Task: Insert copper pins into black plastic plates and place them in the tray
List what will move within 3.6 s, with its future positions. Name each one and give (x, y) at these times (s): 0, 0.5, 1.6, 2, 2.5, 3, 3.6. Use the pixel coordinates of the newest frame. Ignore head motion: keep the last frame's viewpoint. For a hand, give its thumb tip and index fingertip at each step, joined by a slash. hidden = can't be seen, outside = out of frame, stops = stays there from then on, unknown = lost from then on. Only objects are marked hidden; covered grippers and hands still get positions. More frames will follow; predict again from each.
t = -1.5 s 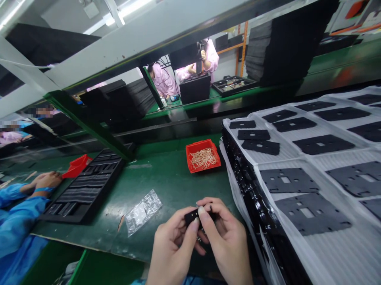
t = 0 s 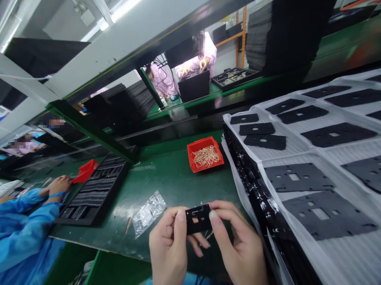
black plastic plate: (198, 219) (198, 226) (192, 237) (195, 235) (205, 241) (206, 263) (223, 265)
left hand: (183, 205)/(195, 217) (182, 213)/(195, 219) (181, 211)/(182, 235) (181, 215)/(190, 231) (203, 245)/(208, 244) outside/(215, 282) (211, 278)/(225, 271)
right hand: (216, 217)/(210, 220) (215, 223)/(211, 234) (207, 238)/(205, 249) (214, 227)/(201, 222) (220, 235)/(215, 246) (230, 276)/(224, 261) (237, 259)/(228, 273)

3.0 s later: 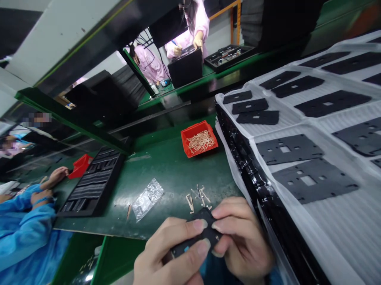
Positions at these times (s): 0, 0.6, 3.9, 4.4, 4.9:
black plastic plate: (198, 235) (215, 236) hidden hidden hidden
black plastic plate: hidden hidden hidden (246, 114) (190, 208)
left hand: (200, 273)/(206, 250) (203, 247)/(216, 240) unknown
right hand: (220, 243)/(216, 231) (228, 229)/(220, 242) unknown

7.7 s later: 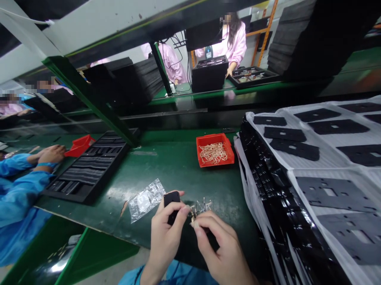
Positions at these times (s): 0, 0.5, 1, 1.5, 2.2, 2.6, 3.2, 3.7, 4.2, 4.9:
black plastic plate: (172, 203) (170, 204) (112, 196) (146, 205) (174, 207) (190, 212) (201, 218) (204, 218) (206, 222) (204, 222)
bent copper pin: (193, 219) (192, 219) (193, 215) (194, 211) (208, 209) (204, 210) hidden hidden hidden hidden
left hand: (185, 206)/(187, 213) (178, 207)/(181, 213) (135, 205)/(136, 179) (170, 240)/(168, 199) (189, 245)/(187, 204) (200, 213)/(192, 211) (207, 217)/(207, 213) (208, 218)/(210, 209) (204, 211)/(215, 220) (191, 206)/(202, 222)
right hand: (200, 226)/(193, 234) (200, 228)/(193, 235) (200, 177)/(201, 174) (198, 210)/(196, 223) (208, 215)/(199, 228) (208, 214)/(207, 219) (208, 211)/(207, 219) (211, 211)/(209, 219) (213, 216)/(211, 220) (222, 217)/(216, 230)

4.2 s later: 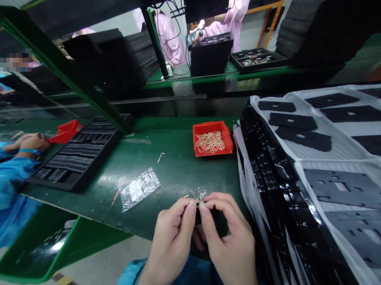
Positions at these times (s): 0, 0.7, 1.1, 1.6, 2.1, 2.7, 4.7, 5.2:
black plastic plate: (198, 214) (197, 215) (196, 223) (193, 228) (189, 236) (203, 222) (206, 215) (213, 213)
left hand: (197, 203)/(208, 211) (183, 199)/(194, 215) (185, 203)/(187, 224) (199, 209)/(187, 226) (194, 213)/(183, 232) (192, 218)/(203, 226) unknown
right hand: (206, 208)/(204, 212) (216, 210)/(208, 223) (217, 224)/(209, 236) (214, 232)/(206, 245) (211, 239)/(206, 255) (217, 220)/(210, 223) (225, 208)/(219, 212) (225, 210)/(223, 210)

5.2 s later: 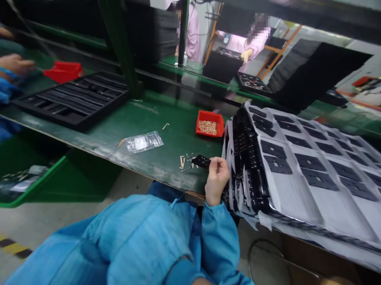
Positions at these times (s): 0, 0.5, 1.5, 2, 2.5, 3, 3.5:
black plastic plate: (202, 162) (203, 163) (176, 97) hidden hidden hidden hidden
bent copper pin: (166, 126) (166, 126) (166, 126) (166, 126) (163, 125) (182, 158) (184, 155)
right hand: (212, 157)/(208, 163) (217, 159)/(209, 166) (204, 153)/(198, 152) (194, 158)/(189, 163) (188, 158)/(180, 165) (190, 160)/(171, 170) (188, 153)/(177, 161)

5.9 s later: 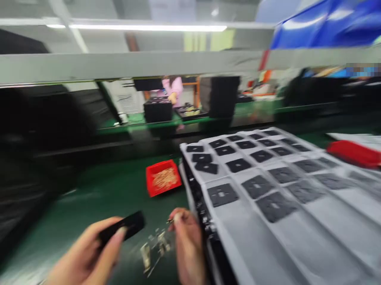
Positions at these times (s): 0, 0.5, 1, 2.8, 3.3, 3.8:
black plastic plate: hidden (144, 243) (146, 241) hidden (128, 277) outside
right hand: (175, 218)/(171, 223) (155, 235)/(156, 243) (156, 235)/(156, 244) unknown

